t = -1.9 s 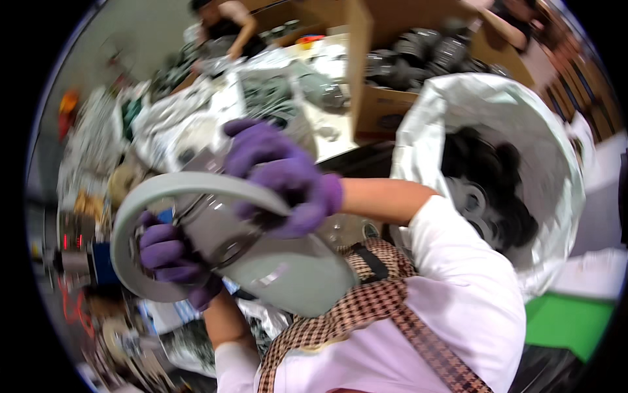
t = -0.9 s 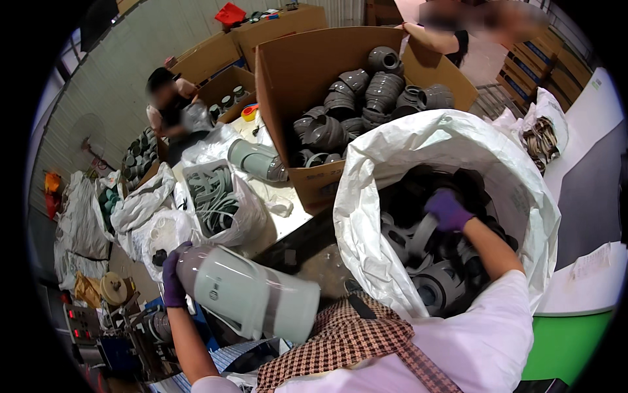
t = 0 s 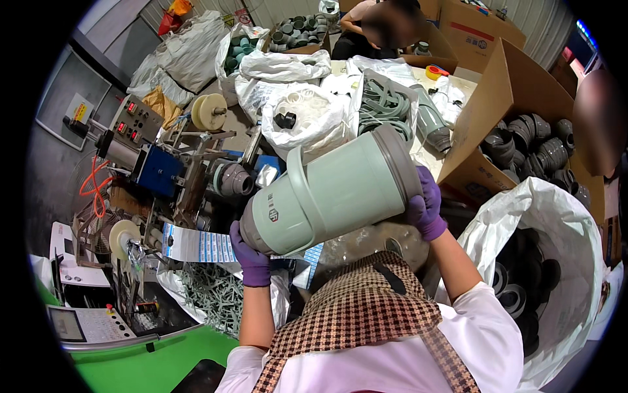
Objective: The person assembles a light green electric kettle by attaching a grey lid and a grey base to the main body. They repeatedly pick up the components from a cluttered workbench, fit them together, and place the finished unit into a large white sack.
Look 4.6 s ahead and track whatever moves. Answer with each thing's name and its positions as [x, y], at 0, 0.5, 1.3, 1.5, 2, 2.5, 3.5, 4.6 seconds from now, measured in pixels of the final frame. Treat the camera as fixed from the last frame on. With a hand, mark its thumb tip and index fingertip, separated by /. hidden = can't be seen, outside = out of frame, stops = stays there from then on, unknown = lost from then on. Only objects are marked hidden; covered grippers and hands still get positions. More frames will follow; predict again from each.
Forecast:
light green kettle with grey top: [329, 195] [368, 138] [331, 63] [324, 77] [324, 77] [324, 77] hidden hidden
green sliding machine door: [157, 368] [157, 368] [157, 368] [157, 368] [157, 368] [177, 381] hidden hidden
left hand: [239, 225]/[241, 216] [308, 122]/[301, 108] [230, 259]/[231, 253] [167, 359]/[159, 358] [109, 340]/[117, 344] [113, 351]/[122, 358] outside unknown
right hand: [410, 199]/[401, 171] [435, 147]/[416, 145] [330, 93]/[329, 100] [315, 180]/[321, 181] [340, 214]/[343, 214] [300, 223]/[307, 225] [283, 316]/[284, 321] unknown

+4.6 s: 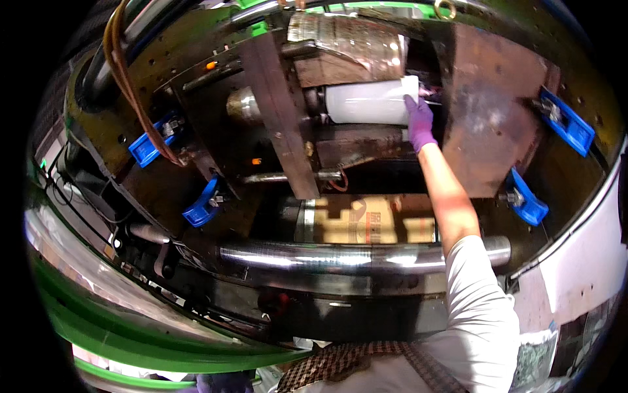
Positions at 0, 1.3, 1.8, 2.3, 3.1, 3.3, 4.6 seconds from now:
light green kettle body: [368, 103] outside outside hidden hidden hidden hidden
right hand: [406, 95]/[404, 94] outside outside unknown

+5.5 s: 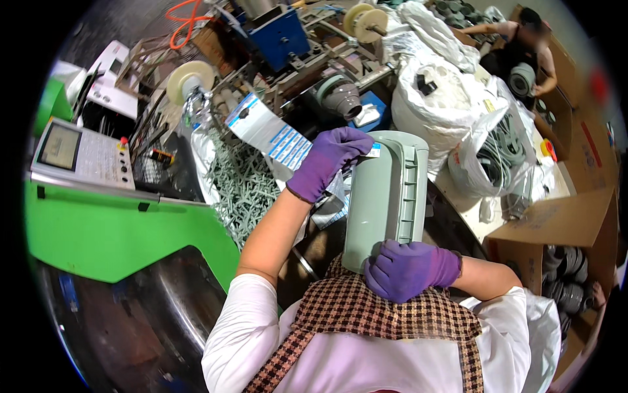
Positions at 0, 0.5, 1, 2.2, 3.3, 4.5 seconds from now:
light green kettle body: [386, 201] [456, 222] [461, 247] [473, 167] [435, 185] [411, 207]
grey domed lid: hidden hidden [578, 275] [448, 182] [421, 104] [391, 135]
small blue and white sticker: [373, 150] [497, 196] hidden hidden hidden hidden
left hand: [368, 144]/[368, 142] [393, 167]/[390, 159] [553, 277]/[557, 274] [421, 182]/[409, 155] [419, 65]/[410, 74] [372, 84]/[380, 87]
right hand: [384, 272]/[378, 264] [448, 259]/[463, 240] [461, 262]/[472, 254] [458, 181]/[458, 153] [459, 136]/[444, 109] [406, 106]/[376, 110]

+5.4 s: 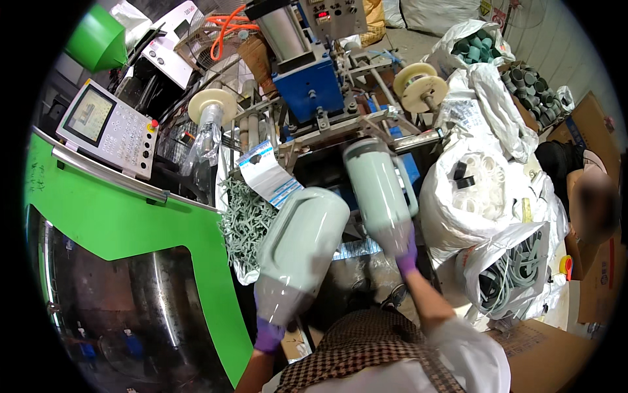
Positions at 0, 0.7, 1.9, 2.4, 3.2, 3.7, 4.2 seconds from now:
light green kettle with grey top: [379, 195] [406, 286] [445, 252] [478, 274] [488, 274] [486, 310] [485, 294]
light green kettle body: [302, 241] [363, 154] [373, 154] stops
grey domed lid: [280, 300] [366, 160] [376, 170] stops
light green arched handle: hidden hidden hidden [534, 313] [530, 240] [493, 296] [582, 280]
left hand: [292, 314]/[289, 293] [360, 174]/[372, 152] [482, 172]/[471, 179] [537, 207]/[522, 220] [522, 226]/[516, 213] [545, 252]/[544, 250] [544, 225]/[540, 232]
right hand: [411, 231]/[401, 221] [438, 304]/[440, 274] [520, 277]/[523, 283] [527, 314]/[535, 312] [470, 287]/[477, 284] [542, 271]/[547, 262] [558, 314]/[560, 300]

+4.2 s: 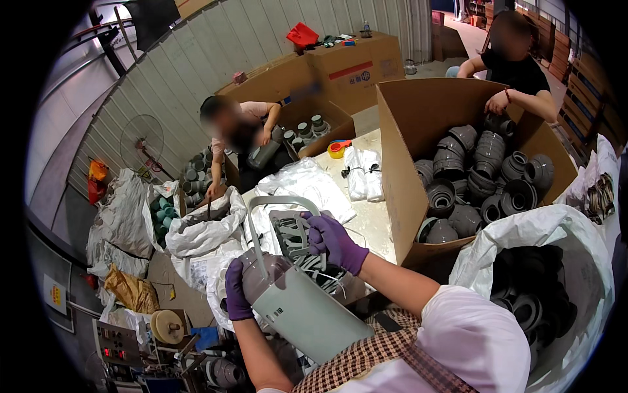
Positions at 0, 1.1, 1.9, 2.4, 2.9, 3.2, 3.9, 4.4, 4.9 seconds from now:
light green kettle with grey top: [299, 309] [302, 323] outside [365, 390] [370, 358] [340, 312] [349, 371] [361, 350] [366, 230]
grey round base: hidden hidden hidden hidden hidden [519, 307] [379, 320] [404, 296] hidden
light green arched handle: [275, 200] [242, 239] [263, 312] outside [394, 379] [347, 308] [339, 369] [379, 321] [321, 183]
left hand: [235, 261]/[246, 259] [233, 281]/[243, 268] [285, 376]/[278, 347] [315, 341]/[326, 325] [322, 307]/[331, 299] [273, 345]/[268, 331] outside [285, 388]/[276, 377] [327, 379]/[327, 366]
right hand: [310, 221]/[301, 218] [272, 248]/[268, 242] [326, 296]/[300, 305] [365, 363]/[354, 343] [537, 307]/[538, 302] [526, 307]/[526, 307] [404, 338]/[385, 315] [414, 297]/[401, 294] [405, 228]/[381, 226]

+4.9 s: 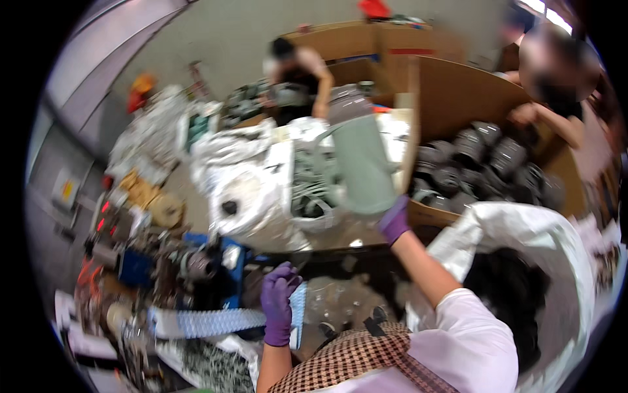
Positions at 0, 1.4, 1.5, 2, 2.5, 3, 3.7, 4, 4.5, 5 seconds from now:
light green kettle with grey top: [359, 152] hidden hidden hidden hidden hidden [307, 164] [307, 164] hidden hidden
light green kettle body: hidden hidden hidden hidden hidden hidden [204, 326] [254, 329] [244, 308] [318, 290]
left hand: [275, 281]/[282, 271] outside outside unknown
right hand: [406, 188]/[385, 179] [221, 330]/[219, 330] [219, 353]/[219, 355] unknown

